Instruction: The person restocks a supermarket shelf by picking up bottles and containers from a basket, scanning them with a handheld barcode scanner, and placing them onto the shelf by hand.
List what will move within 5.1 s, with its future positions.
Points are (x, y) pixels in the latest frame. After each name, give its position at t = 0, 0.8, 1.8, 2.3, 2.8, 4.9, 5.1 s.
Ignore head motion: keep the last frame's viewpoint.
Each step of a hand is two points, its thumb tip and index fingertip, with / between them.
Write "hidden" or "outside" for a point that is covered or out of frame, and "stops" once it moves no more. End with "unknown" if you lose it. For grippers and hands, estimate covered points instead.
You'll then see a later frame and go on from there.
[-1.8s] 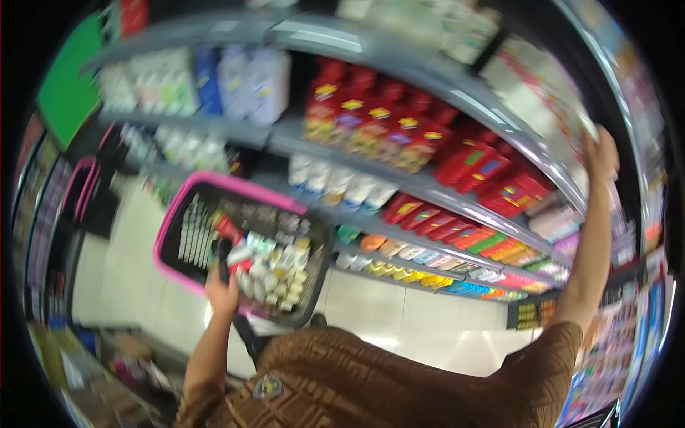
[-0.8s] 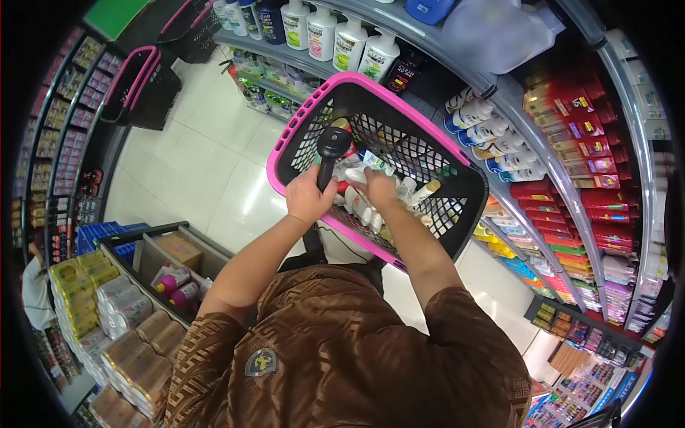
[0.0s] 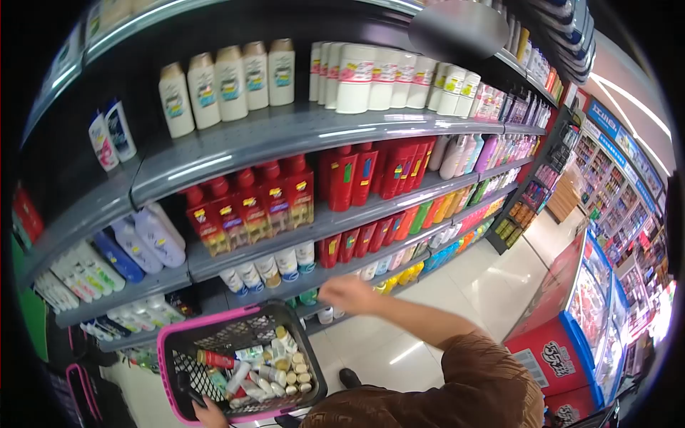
black handheld barcode scanner: (193, 393) (223, 386) (186, 391) (185, 388) (190, 387) (202, 389) (201, 391)
pair of white bottles with pink labels: (407, 81) (407, 81) (365, 98) (250, 360) (246, 375) (239, 369) (239, 369)
pair of white bottles with pink labels: (366, 79) (366, 79) hidden hidden hidden (352, 121) (258, 315)
left hand: (203, 395)/(193, 396) (237, 391)/(223, 392) (205, 397)/(207, 401) (199, 399)/(196, 403) (202, 398)/(198, 400) (221, 396)/(217, 401) (220, 397)/(215, 401)
right hand: (323, 300)/(324, 294) (405, 71)/(412, 38) (342, 78)/(363, 40) (230, 370)/(231, 355) (263, 397)/(262, 385) (368, 78)/(373, 61) (223, 316)/(223, 288)

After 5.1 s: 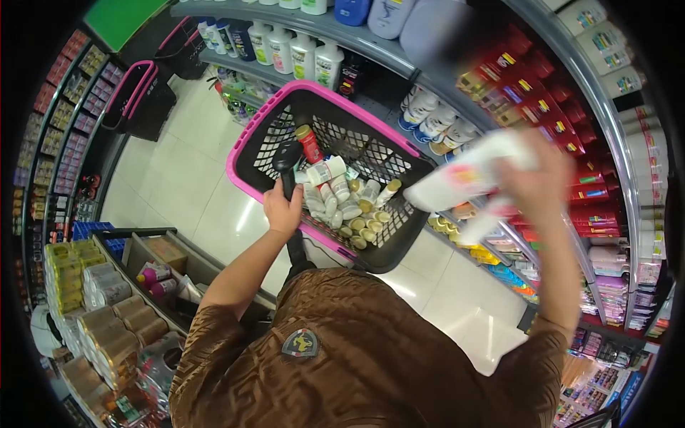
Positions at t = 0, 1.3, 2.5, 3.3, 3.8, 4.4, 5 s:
black handheld barcode scanner: (287, 165) (275, 161) (309, 173) (289, 156) (296, 161) stops
pair of white bottles with pink labels: (471, 182) (374, 182) (374, 182) hidden hidden hidden hidden
pair of white bottles with pink labels: hidden (654, 160) (650, 167) (331, 174) (339, 177) stops
left hand: (300, 187)/(289, 185) (284, 173)/(276, 169) (319, 195)/(307, 191) (297, 179)/(290, 177) (301, 185)/(293, 172) (301, 184)/(290, 182) (302, 185)/(291, 185)
right hand: (489, 161)/(506, 141) (500, 229)/(499, 227) unknown

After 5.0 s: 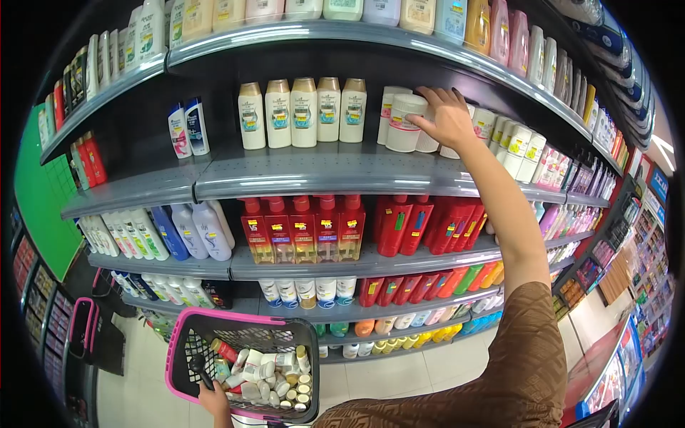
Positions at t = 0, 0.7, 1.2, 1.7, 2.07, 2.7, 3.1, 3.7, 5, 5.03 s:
black handheld barcode scanner: (201, 370) (202, 370) (201, 369) (207, 369) (210, 370) (207, 369) (207, 369) (211, 370) (231, 377) (231, 376)
white bottle with pink label: (430, 126) (350, 141) (240, 268) (244, 366) (227, 351) hidden hidden hidden hidden hidden
white ribbed bottle with pink label: (405, 123) (328, 154) (328, 154) (328, 154) (328, 154) (321, 114) (242, 318) (260, 367) stops
left hand: (215, 382)/(209, 385) (215, 382)/(210, 384) (215, 381)/(210, 385) (220, 384)/(213, 382) (221, 384)/(215, 384) (219, 384)/(212, 384) (219, 383)/(214, 387) (223, 385)/(215, 384) (244, 389)/(235, 388) (243, 389)/(235, 389)
right hand: (409, 117)/(421, 90) (352, 151)/(352, 123) (264, 227)/(269, 203) (253, 371)/(261, 368) (282, 282)/(282, 276) (323, 145)/(327, 120) (233, 327)/(229, 300) (267, 379)/(269, 379) (466, 126)/(478, 103) (467, 127)/(479, 103)

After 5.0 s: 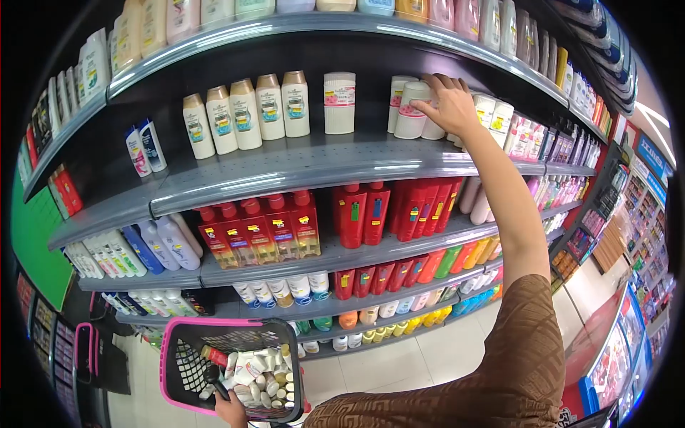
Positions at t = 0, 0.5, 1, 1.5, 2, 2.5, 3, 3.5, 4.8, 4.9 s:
black handheld barcode scanner: (217, 381) (216, 381) (202, 383) (168, 413) (179, 385) (274, 382) (269, 385) (270, 384) (259, 385) (262, 386)
pair of white bottles with pink labels: (421, 111) (409, 119) (247, 361) (236, 373) (216, 388) (221, 377) (221, 377) (236, 383) hidden hidden
left hand: (230, 392)/(223, 393) (230, 392)/(219, 391) (218, 393)/(217, 392) (181, 424)/(182, 421) (188, 403)/(190, 403) (252, 418)/(260, 403) (205, 382)/(201, 381) (227, 399)/(224, 372) (192, 378)/(191, 368) (181, 373)/(181, 359)
right hand: (416, 103)/(427, 76) (397, 118)/(417, 99) (231, 365)/(239, 340) (225, 355)/(241, 356) (216, 386)/(226, 390) (261, 395)/(264, 392) (279, 394)/(279, 381) (281, 393)/(278, 380) (267, 398)/(268, 390) (270, 397)/(270, 390)

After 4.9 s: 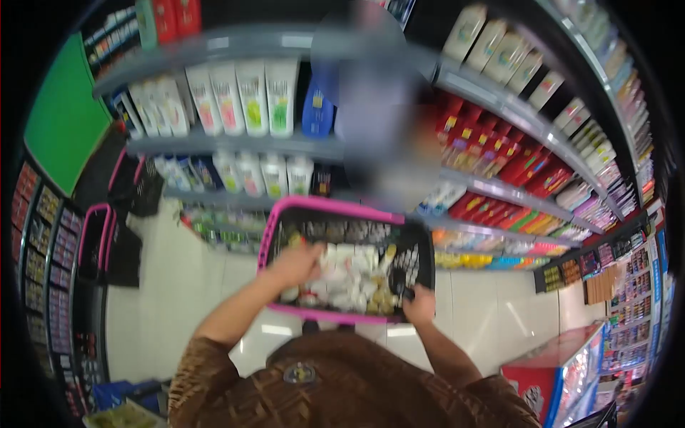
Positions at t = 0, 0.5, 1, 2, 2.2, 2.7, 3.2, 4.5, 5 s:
black handheld barcode scanner: (400, 286) (401, 284) (402, 284) (402, 283) (355, 315) (351, 300) (419, 306) (508, 278) (513, 259)
white ribbed bottle with pink label: (336, 270) (333, 272) (347, 275) (318, 264) (320, 275) (325, 279) (373, 286) (453, 286) (468, 280)
left hand: (317, 270)/(319, 250) (327, 239)/(330, 242) (345, 240)/(351, 240) (278, 221)/(346, 218) (270, 226)/(346, 226) (271, 227)/(350, 238) (345, 234)/(373, 238) (504, 281)/(499, 272) (500, 281)/(494, 268)
right hand: (407, 298)/(411, 290) (405, 296)/(411, 286) (407, 297)/(412, 286) (389, 303)/(396, 283) (361, 326)/(366, 302) (360, 315)/(359, 292) (405, 318)/(415, 294) (495, 306)/(487, 285) (498, 289)/(499, 267)

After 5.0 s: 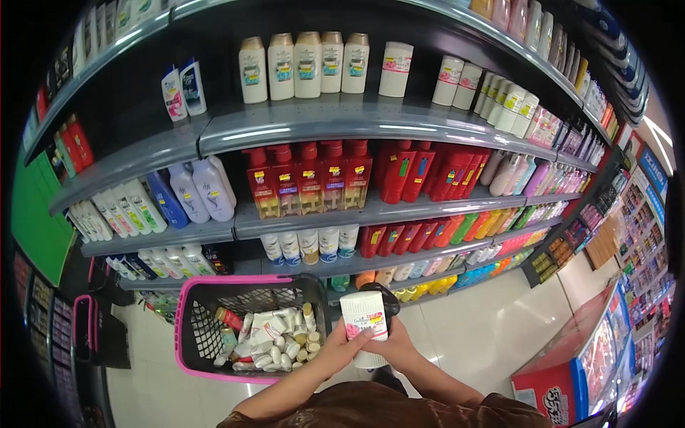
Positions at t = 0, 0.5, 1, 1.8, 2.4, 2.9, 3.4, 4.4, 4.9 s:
black handheld barcode scanner: (383, 301) (480, 256) (499, 272) (489, 277) (485, 280) (482, 281) (487, 280) (486, 285) (488, 289)
white ribbed bottle with pink label: (366, 328) (461, 193) (425, 78) stops
left hand: (368, 332)/(365, 315) (469, 213)/(452, 187) (436, 82)/(421, 73) (432, 100)/(405, 91) (436, 99)/(408, 89) (437, 99)/(408, 89) (401, 71)/(371, 55) (400, 78)/(384, 72) (404, 79)/(380, 69)
right hand: (360, 343)/(367, 315) (464, 274)/(465, 259) (491, 280)/(490, 276) (482, 287)/(480, 284) (479, 289)/(481, 291) (476, 292)/(475, 288) (481, 290)/(481, 289) (480, 296)/(479, 294) (482, 299)/(482, 299)

